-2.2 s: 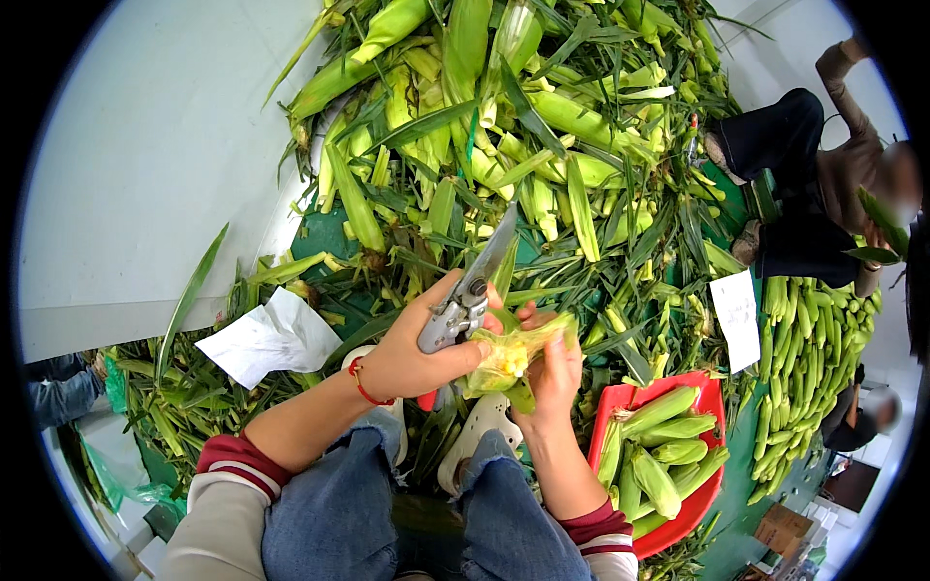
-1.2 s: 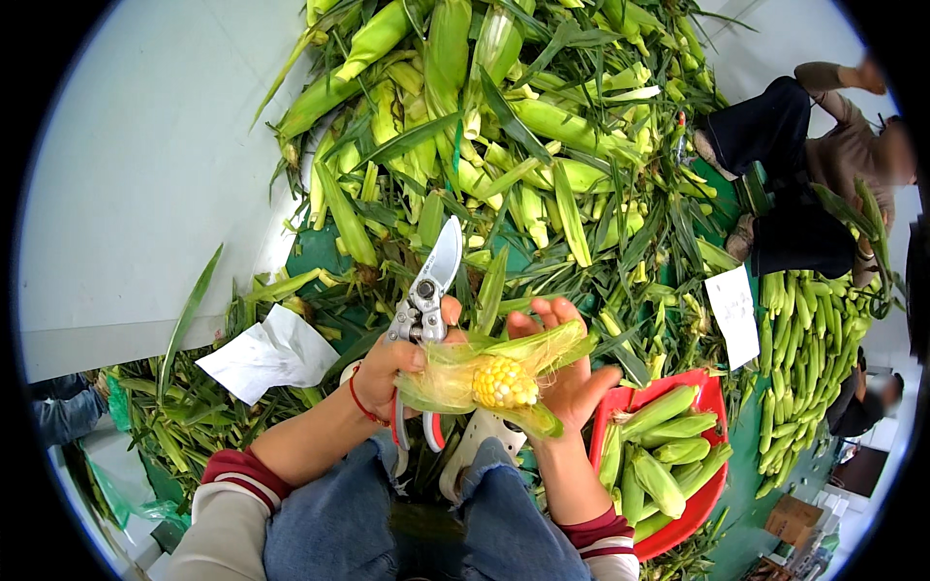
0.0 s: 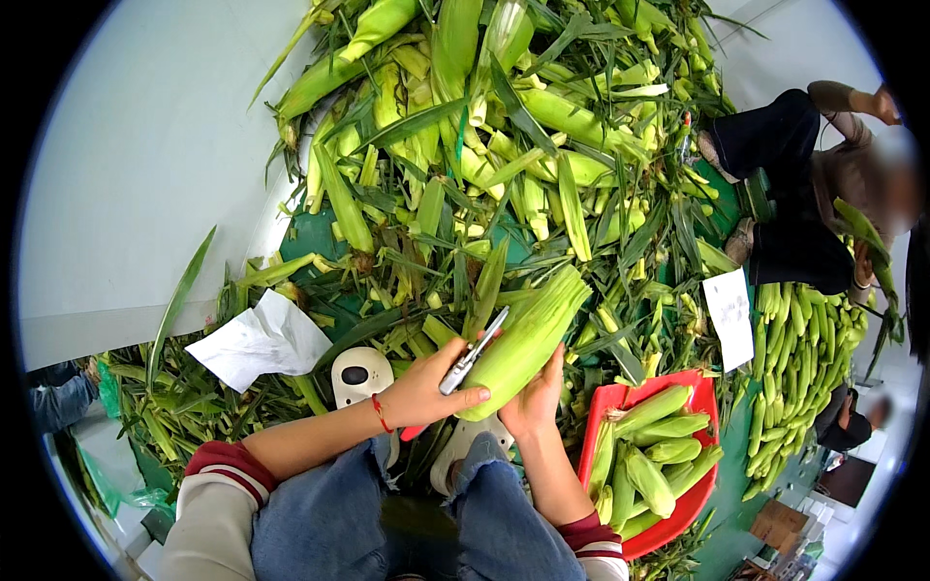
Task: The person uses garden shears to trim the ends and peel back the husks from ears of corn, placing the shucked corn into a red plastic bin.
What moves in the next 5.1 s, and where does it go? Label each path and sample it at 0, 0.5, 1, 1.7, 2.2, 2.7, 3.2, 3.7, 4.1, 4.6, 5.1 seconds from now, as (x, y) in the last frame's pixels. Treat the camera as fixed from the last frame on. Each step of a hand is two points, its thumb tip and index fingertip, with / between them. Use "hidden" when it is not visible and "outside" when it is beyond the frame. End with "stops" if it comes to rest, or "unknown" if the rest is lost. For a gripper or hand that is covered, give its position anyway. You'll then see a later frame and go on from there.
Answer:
garden shears with red handle: (462, 366) (458, 336) (448, 322) (294, 277) (459, 303) (434, 292) (416, 309) (421, 314) (417, 310) (444, 352) (443, 349)
ear of corn in pale green husk: (525, 343) (509, 341) (487, 347) (576, 346) (519, 356) (492, 348) (497, 350) (490, 354) (503, 357) (502, 369) (515, 365)
left hand: (484, 401)/(469, 362) (474, 364)/(467, 329) (468, 348)/(458, 311) (339, 300)/(336, 259) (492, 339)/(473, 295) (469, 318)/(447, 280) (454, 333)/(443, 295) (457, 339)/(448, 301) (443, 339)/(440, 292) (427, 364)/(451, 334) (430, 354)/(443, 336)
right hand: (568, 345)/(518, 324) (522, 348)/(504, 329) (494, 359)/(492, 333) (609, 338)/(576, 317) (562, 350)/(504, 342) (502, 364)/(504, 336) (522, 370)/(508, 331) (508, 368)/(506, 330) (514, 363)/(506, 340) (515, 380)/(491, 356) (510, 386)/(524, 330)

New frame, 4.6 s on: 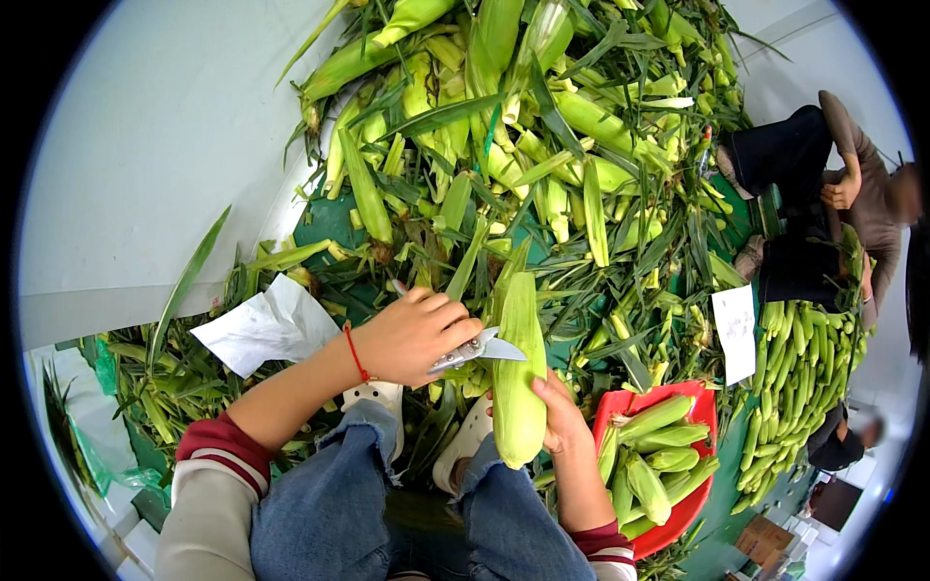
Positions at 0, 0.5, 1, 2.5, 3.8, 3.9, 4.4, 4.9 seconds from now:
garden shears with red handle: (462, 349) (460, 345) (466, 342) (422, 313) (435, 352) stops
ear of corn in pale green husk: (519, 369) (532, 365) (539, 365) (638, 344) (480, 339) (460, 337) (477, 415) (504, 444)
crumpled white paper sheet: (266, 325) (266, 325) (266, 325) (266, 325) (272, 362) (260, 336) (462, 353) (529, 371)
left hand: (444, 360)/(471, 330) (447, 349)/(462, 332) (460, 348)/(473, 321) (428, 326)/(427, 282) (288, 329)/(293, 318) (296, 309)/(298, 297) (471, 406)/(487, 380) (493, 391)/(487, 392)
right hand: (533, 380)/(507, 354) (527, 386)/(541, 331) (559, 369)/(524, 341) (664, 356)/(645, 325) (500, 351)/(478, 341) (485, 349)/(471, 337) (488, 361)/(475, 347) (511, 389)/(502, 358)

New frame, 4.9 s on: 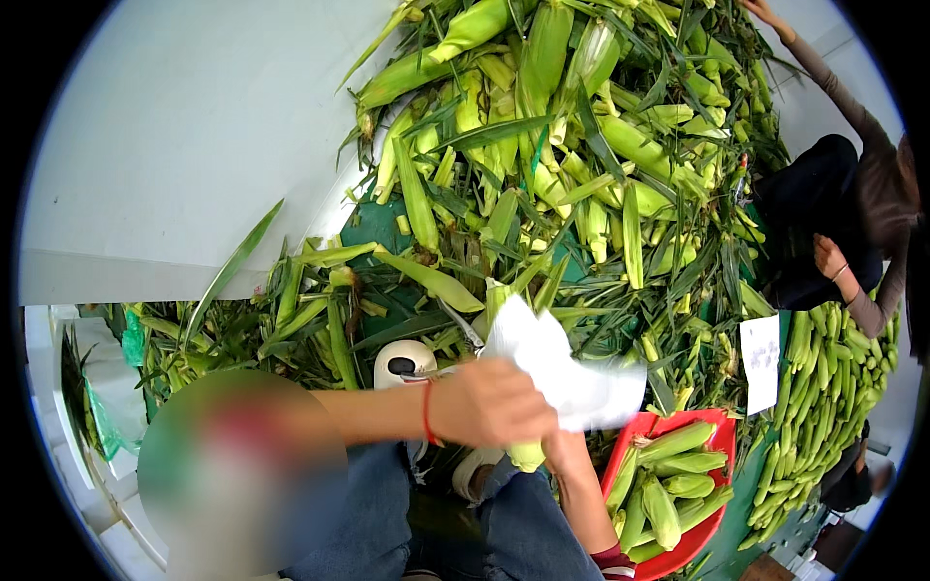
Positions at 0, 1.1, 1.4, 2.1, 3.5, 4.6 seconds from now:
garden shears with red handle: (468, 334) (468, 334) (468, 334) (468, 334) (380, 283) (485, 309)
ear of corn in pale green husk: (526, 450) (540, 379) (551, 392) (608, 371) hidden hidden
crumpled white paper sheet: (559, 370) (479, 234) (559, 290) (467, 256) (318, 330) (318, 330)
left hand: (522, 394)/(516, 395) (485, 296)/(468, 300) (516, 314)/(518, 313) (411, 268)/(411, 264) (399, 297)/(407, 270) (514, 351)/(488, 299)
right hand: (538, 397)/(532, 367) (560, 407)/(537, 380) (583, 401)/(534, 377) (637, 394)/(596, 364) (557, 246)/(557, 227) (515, 280)/(570, 250)

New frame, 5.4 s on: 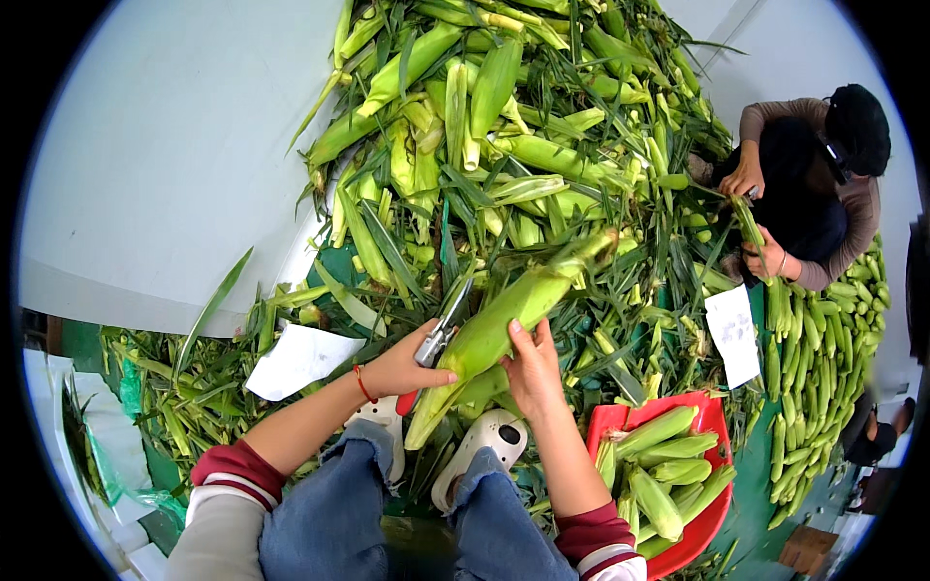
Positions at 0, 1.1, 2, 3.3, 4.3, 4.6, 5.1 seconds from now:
garden shears with red handle: (434, 343) (466, 390) (406, 320) (448, 368) (446, 322) (437, 314) (446, 310)
ear of corn with brown-marked husk: (501, 322) (561, 350) (566, 351) (530, 365) (511, 379) (495, 365) (504, 331)
green corn stalk piece: (432, 410) (461, 332) (425, 265) (388, 283) stops
left hand: (456, 380)/(459, 329) (483, 383)/(491, 367) (399, 299)/(427, 302) (452, 378)/(454, 344) (478, 354)/(477, 301) (462, 342)/(470, 306) (472, 314)/(474, 291)
right hand: (516, 320)/(521, 308) (578, 343)/(579, 329) (602, 349)/(552, 332) (541, 398)/(557, 353) (487, 410)/(519, 361) (486, 397)/(515, 348) (518, 327)/(522, 341)

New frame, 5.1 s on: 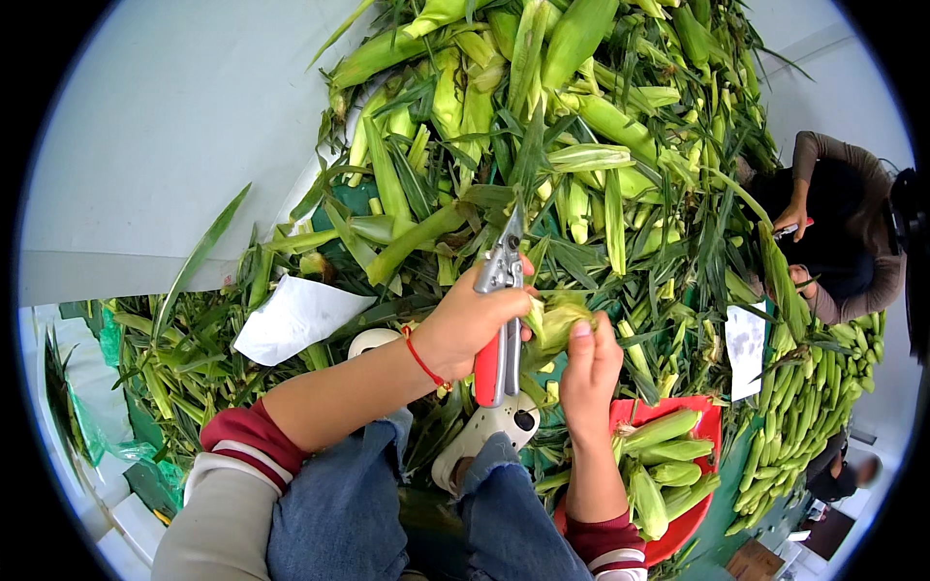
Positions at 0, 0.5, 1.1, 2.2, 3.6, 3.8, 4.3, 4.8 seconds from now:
garden shears with red handle: (501, 298) (508, 305) (462, 277) (470, 290) (479, 293) (485, 296) (477, 298) (459, 344)
ear of corn with brown-marked husk: (558, 327) (554, 324) (546, 339) (556, 324) (543, 349) (550, 362) (546, 357) (544, 350)
left hand: (528, 304)/(529, 273) (527, 346)/(531, 295) (494, 295)/(491, 255) (494, 315)/(497, 268) (496, 309)/(513, 273) (491, 325)/(515, 286) (491, 310)/(516, 278) (487, 371)/(491, 337)
right hand: (574, 325)/(573, 339) (568, 333)/(565, 335) (584, 342)/(580, 339) (604, 321)/(600, 312) (589, 328)/(577, 320) (605, 334)/(587, 333) (508, 372)/(551, 314) (595, 351)/(565, 316)

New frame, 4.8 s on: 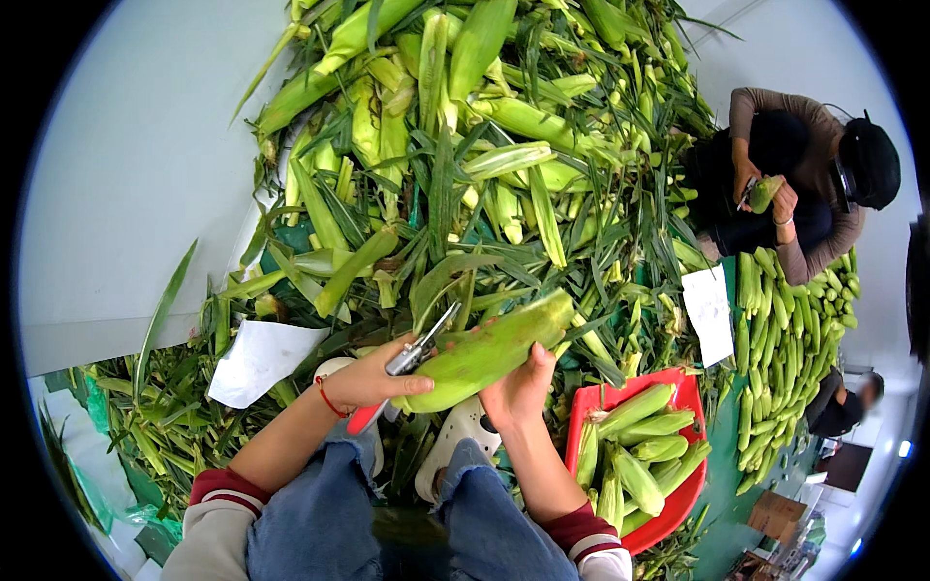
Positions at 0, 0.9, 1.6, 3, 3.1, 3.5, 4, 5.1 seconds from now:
garden shears with red handle: (405, 360) (447, 368) (432, 357) (405, 330) (418, 343) (447, 384) (444, 390) (455, 401)
ear of corn with brown-marked husk: (487, 353) (512, 372) (500, 369) (521, 348) (523, 348) (514, 351) (491, 361) (497, 355)
left hand: (434, 382)/(436, 349) (428, 398)/(456, 333) (415, 368)/(439, 325) (433, 373)/(423, 296) (432, 384)/(427, 311) (430, 408)/(454, 358) (428, 394)/(462, 363) (443, 407)/(465, 369)
right hand: (536, 346)/(503, 318) (548, 349)/(490, 347) (529, 339)/(475, 350) (539, 324)/(501, 319) (537, 325)/(504, 317) (536, 331)/(499, 324) (519, 330)/(480, 334) (529, 330)/(492, 332)

